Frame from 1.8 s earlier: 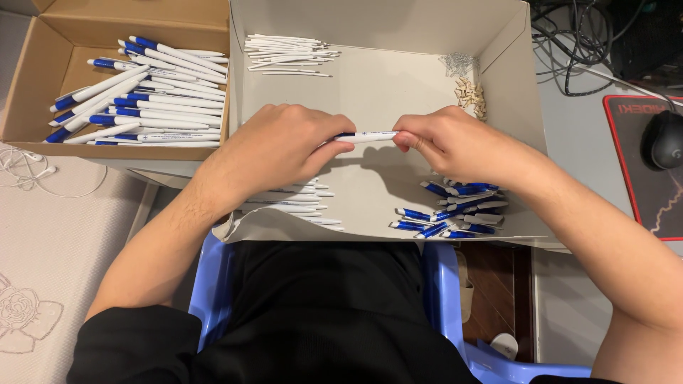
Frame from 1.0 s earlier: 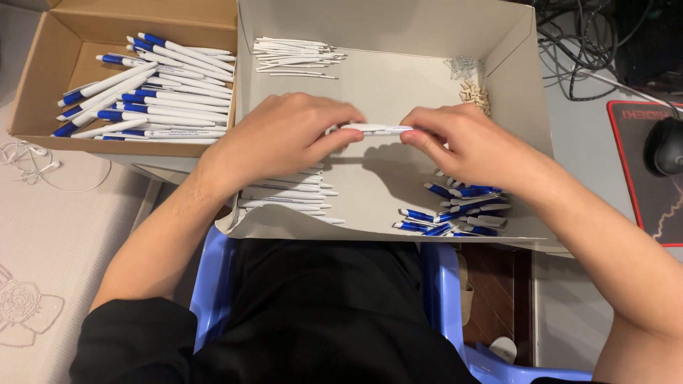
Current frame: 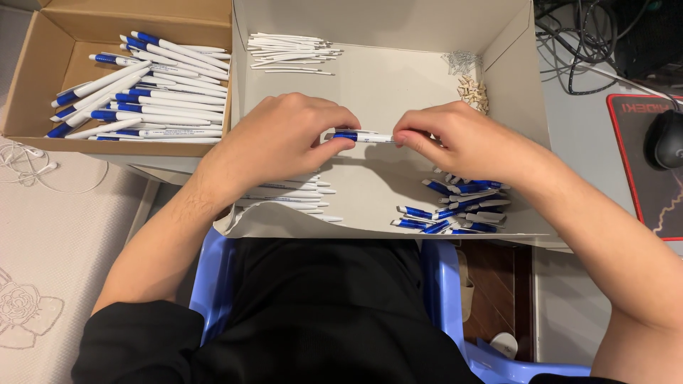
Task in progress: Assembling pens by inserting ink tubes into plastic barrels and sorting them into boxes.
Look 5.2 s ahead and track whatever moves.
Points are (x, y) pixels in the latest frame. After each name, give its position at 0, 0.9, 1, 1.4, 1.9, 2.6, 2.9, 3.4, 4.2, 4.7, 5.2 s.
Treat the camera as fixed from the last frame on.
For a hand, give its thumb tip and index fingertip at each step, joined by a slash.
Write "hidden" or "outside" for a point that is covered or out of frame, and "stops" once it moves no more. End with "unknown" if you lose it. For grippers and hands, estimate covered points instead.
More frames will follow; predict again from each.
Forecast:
white pen barrel: (388, 138) (396, 139) (389, 140) (398, 140) (399, 142) (389, 144) (400, 145) (401, 147) (392, 148) (403, 148) (405, 148)
right hand: (400, 135)/(400, 149) (397, 145)/(400, 148) (397, 139)/(404, 157) (398, 146)/(394, 142) (398, 150)/(395, 142) (396, 142)/(405, 158) (397, 150)/(401, 147) (399, 152)/(399, 145) (397, 147)/(405, 163) (399, 158)/(394, 145) (399, 154)/(397, 151)

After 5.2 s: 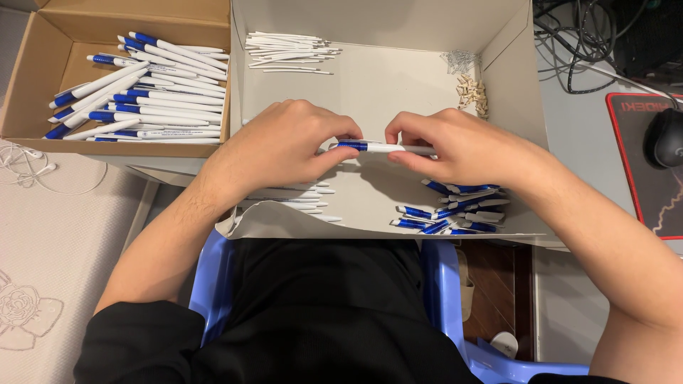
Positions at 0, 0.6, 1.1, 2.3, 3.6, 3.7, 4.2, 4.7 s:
white pen barrel: (403, 148) (410, 140) (415, 131) (445, 148) (460, 121) (465, 118) (482, 99) hidden
blue pen cap with clip: (352, 146) (351, 138) (345, 127) (371, 107) (304, 110) (299, 121) (384, 144) (440, 164)
left hand: (351, 151)/(355, 148) (346, 141)/(347, 148) (340, 141)/(351, 126) (360, 114)/(377, 101) (294, 111)/(295, 105) (287, 118)/(285, 116) (366, 139)/(363, 147) (415, 155)/(414, 160)
right hand: (397, 154)/(395, 151) (405, 148)/(402, 140) (409, 142)/(406, 135) (418, 121)/(369, 121) (442, 103)/(404, 130) (450, 100)/(412, 126) (472, 85)/(446, 116) (468, 74)/(492, 97)

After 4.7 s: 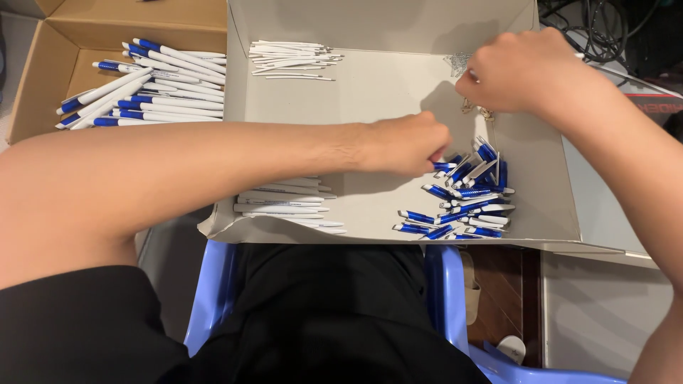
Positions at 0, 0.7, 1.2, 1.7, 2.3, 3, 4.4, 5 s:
white pen barrel: hidden hidden hidden (454, 96) (434, 119) (427, 111) (285, 134) (285, 134)
blue pen cap with clip: (444, 166) (471, 170) (460, 168) (450, 166) stops
thin white ink tube: hidden hidden hidden hidden (395, 127) (343, 78) (327, 47) (358, 106)
small metal spring: hidden hidden hidden hidden hidden (370, 56) (355, 27) (393, 100)
left hand: (419, 157)/(418, 162) (451, 164)/(453, 168) (454, 179)/(458, 172) (407, 127)/(407, 115) (369, 136)/(378, 147) (305, 106)/(313, 117) (283, 72)/(291, 80) (335, 109)/(328, 108)
right hand: (473, 75)/(498, 97) (473, 80)/(497, 100) (482, 68)/(498, 89) (445, 103)/(454, 99) (428, 133)/(414, 111) (434, 128)/(409, 112) (378, 63)/(366, 91) (396, 94)/(406, 124)

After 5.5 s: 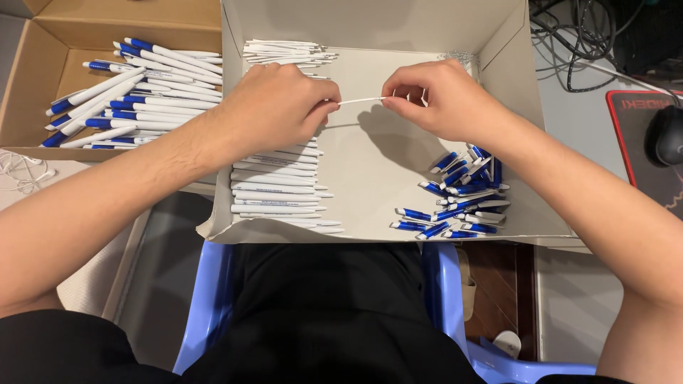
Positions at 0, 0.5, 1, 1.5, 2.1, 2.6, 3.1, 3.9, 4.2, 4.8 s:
white pen barrel: hidden hidden hidden hidden hidden hidden hidden (392, 124) (387, 142) (393, 135)
left hand: (327, 102)/(324, 112) (268, 55)/(274, 65) (252, 40)/(263, 46) (262, 30)/(264, 31) (137, 55)/(131, 46) (143, 94)/(149, 104) (146, 97)/(148, 104) (343, 120)/(346, 113) (356, 153)/(362, 142) (355, 149)/(363, 141)
right hand: (387, 102)/(388, 106) (399, 89)/(397, 98) (401, 89)/(393, 94) (425, 72)/(417, 69) (493, 49)/(479, 59) (419, 137)/(431, 139) (420, 145)/(436, 157) (403, 152)/(394, 100) (400, 144)/(395, 140) (405, 135)/(405, 139)

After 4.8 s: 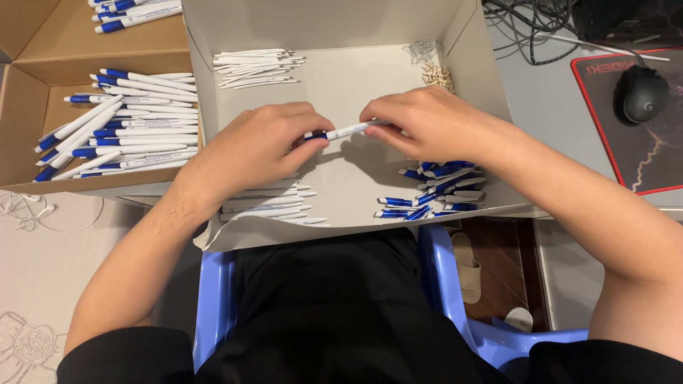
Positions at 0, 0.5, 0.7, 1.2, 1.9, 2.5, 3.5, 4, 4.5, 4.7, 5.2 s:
white pen barrel: (357, 128) (356, 133) (357, 146) (359, 133) (361, 127) (361, 126) (360, 130) (360, 134) stops
blue pen cap with clip: (317, 137) (319, 137) (320, 152) (320, 141) (321, 134) (320, 130) (319, 135) stops
left hand: (322, 146)/(329, 138) (317, 148)/(322, 137) (319, 160)/(324, 155) (317, 154)/(322, 141) (320, 152)/(326, 128) (316, 139)/(320, 133) (313, 144)/(319, 133) stops
right hand: (370, 127)/(372, 131) (371, 136)/(366, 137) (372, 146)/(369, 155) (376, 130)/(380, 143) (374, 123)/(378, 138) (367, 125)/(374, 137) (372, 128)/(375, 133) (369, 126)/(376, 138) (367, 131)/(371, 137) (373, 135)/(375, 135) (372, 134)/(377, 139)

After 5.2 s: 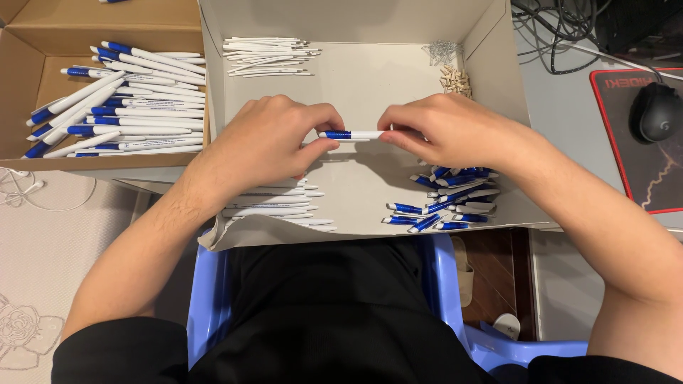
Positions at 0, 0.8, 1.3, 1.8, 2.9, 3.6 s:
white pen barrel: (380, 134) (383, 132) (383, 126) (382, 122) (383, 130) (392, 111)
blue pen cap with clip: (337, 135) (337, 134) (341, 135) (340, 133) (327, 112) (242, 112)
thin white ink tube: hidden hidden hidden hidden (345, 142) (311, 129)
left hand: (328, 143)/(335, 135) (327, 142)/(335, 134) (327, 141)/(331, 151) (326, 129)/(322, 161) (332, 141)/(317, 133) (254, 138)/(237, 134)
right hand: (388, 134)/(392, 140) (385, 140)/(383, 135) (389, 129)/(383, 127) (387, 126)/(386, 125) (382, 137)/(379, 131) (390, 119)/(387, 111)

